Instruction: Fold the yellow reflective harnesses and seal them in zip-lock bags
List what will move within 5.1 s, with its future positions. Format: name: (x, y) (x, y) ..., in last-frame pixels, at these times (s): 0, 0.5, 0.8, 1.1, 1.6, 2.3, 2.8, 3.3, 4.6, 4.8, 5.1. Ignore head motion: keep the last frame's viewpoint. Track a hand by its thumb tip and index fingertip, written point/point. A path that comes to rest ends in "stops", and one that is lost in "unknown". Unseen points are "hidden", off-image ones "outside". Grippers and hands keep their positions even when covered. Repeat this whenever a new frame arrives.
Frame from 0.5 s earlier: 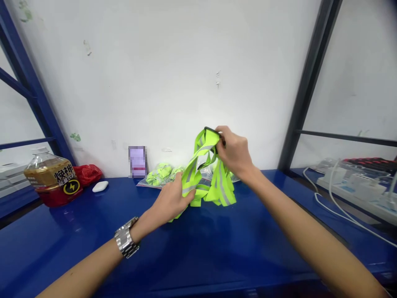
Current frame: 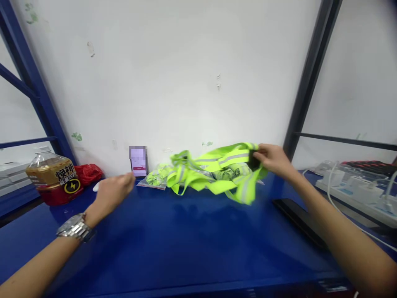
yellow reflective harness: (214, 171) (210, 197) (203, 220) (205, 234) (187, 165) (199, 184) (196, 180) stops
left hand: (133, 179)/(128, 186) (193, 182)/(193, 196) (201, 187)/(201, 192) (208, 214)/(214, 194) (179, 133)/(179, 119) (193, 206)/(196, 193) (189, 207)/(195, 201) (194, 204)/(198, 202) (189, 206)/(193, 195) (189, 205)/(194, 191) (183, 194)/(181, 178)
right hand: (250, 155)/(257, 158) (216, 170)/(216, 174) (209, 184)/(212, 192) (212, 217)/(194, 186) (205, 170)/(205, 166) (207, 179)/(200, 171) (195, 206)/(196, 197) (199, 203)/(201, 196) (202, 209)/(201, 192) (204, 205)/(201, 189) (215, 190)/(217, 177)

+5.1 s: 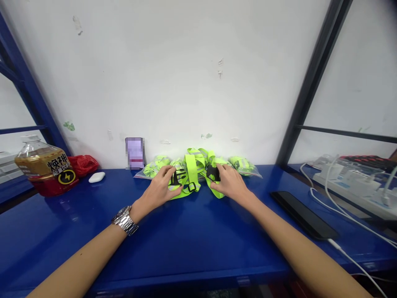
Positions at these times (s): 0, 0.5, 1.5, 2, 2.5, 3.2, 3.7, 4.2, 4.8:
left hand: (181, 185)/(179, 170) (186, 192)/(187, 175) (194, 199)/(194, 176) (201, 199)/(201, 193) (192, 172)/(188, 167) (187, 161)/(189, 161) (192, 164)/(195, 165) unknown
right hand: (214, 182)/(216, 169) (204, 192)/(203, 172) (202, 197)/(196, 176) (203, 189)/(202, 174) (197, 190)/(196, 173) (202, 174)/(200, 186) (205, 173)/(200, 172) (212, 163)/(203, 160) (211, 166)/(190, 166)

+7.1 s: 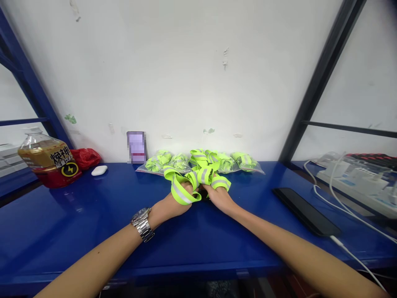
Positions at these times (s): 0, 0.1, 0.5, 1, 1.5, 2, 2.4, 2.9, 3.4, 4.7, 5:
left hand: (199, 194)/(203, 195) (197, 197)/(205, 195) (203, 211)/(200, 209) (205, 203)/(203, 204) (212, 209)/(215, 194) (203, 195)/(199, 185) (199, 194)/(200, 191) (202, 197)/(201, 197) (195, 209)/(189, 202) (195, 202)/(202, 191) (195, 202)/(198, 197)
right hand: (203, 182)/(201, 170) (200, 182)/(198, 172) (192, 213)/(185, 194) (193, 193)/(188, 184) (196, 186)/(192, 184) (186, 211)/(179, 191) (192, 183)/(193, 172) (201, 186)/(197, 178) (201, 189)/(200, 179) (208, 203)/(211, 192) (202, 200)/(205, 196)

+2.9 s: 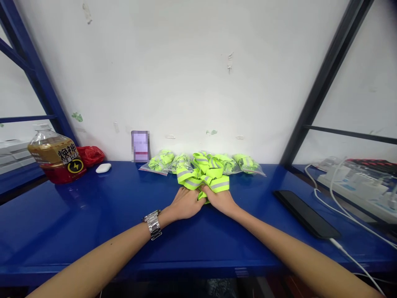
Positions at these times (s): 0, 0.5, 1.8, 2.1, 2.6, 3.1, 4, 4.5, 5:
yellow reflective harness: (202, 176) (202, 178) (205, 178) (205, 177) (210, 179) (207, 179) (208, 179) (207, 177) (204, 183)
left hand: (204, 196)/(203, 196) (198, 207)/(192, 201) (198, 201)/(205, 190) (198, 201)/(200, 196) (199, 189)/(197, 195) (203, 179)/(195, 177) (199, 181)/(199, 186) (198, 198)/(199, 185) (199, 190)/(198, 186)
right hand: (203, 186)/(200, 178) (204, 189)/(202, 179) (210, 202)/(214, 192) (205, 199)/(207, 196) (211, 192)/(218, 200) (208, 181)/(219, 189) (200, 205)/(206, 194) (203, 191)/(207, 191) (206, 187)/(204, 187)

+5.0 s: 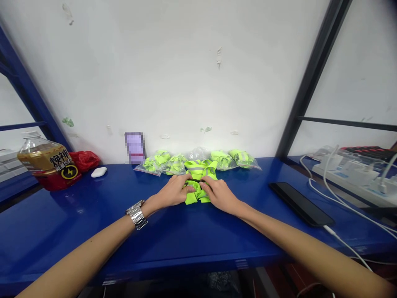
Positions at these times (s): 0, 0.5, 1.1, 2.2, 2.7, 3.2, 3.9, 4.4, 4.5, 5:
yellow reflective harness: (200, 180) (197, 182) (199, 178) (198, 180) (192, 191) (191, 192) (194, 190) (195, 183) (196, 176) (206, 173)
left hand: (195, 188)/(194, 184) (195, 186)/(192, 184) (192, 184)/(192, 183) (197, 187)/(195, 176) (191, 180)/(181, 185) (192, 178)/(186, 184) (191, 208)/(189, 186) (192, 198)/(193, 180) (196, 189)/(197, 176) (207, 178)/(203, 169)
right hand: (202, 185)/(199, 185) (198, 182)/(196, 177) (200, 181)/(201, 181) (204, 186)/(204, 186) (199, 181)/(202, 184) (192, 214)/(195, 182) (197, 200)/(196, 179) (197, 192)/(197, 174) (199, 186)/(200, 166) (213, 161)/(210, 160)

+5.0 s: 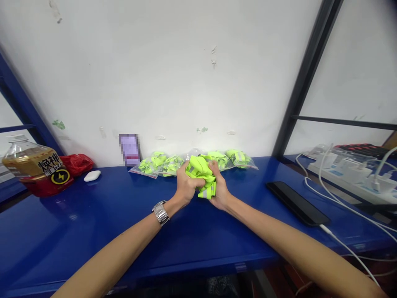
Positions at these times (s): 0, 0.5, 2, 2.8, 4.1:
right hand: (208, 163)/(205, 162) (201, 173)/(200, 165) (216, 168)/(211, 158) (207, 168)/(210, 151) (207, 178)/(198, 164)

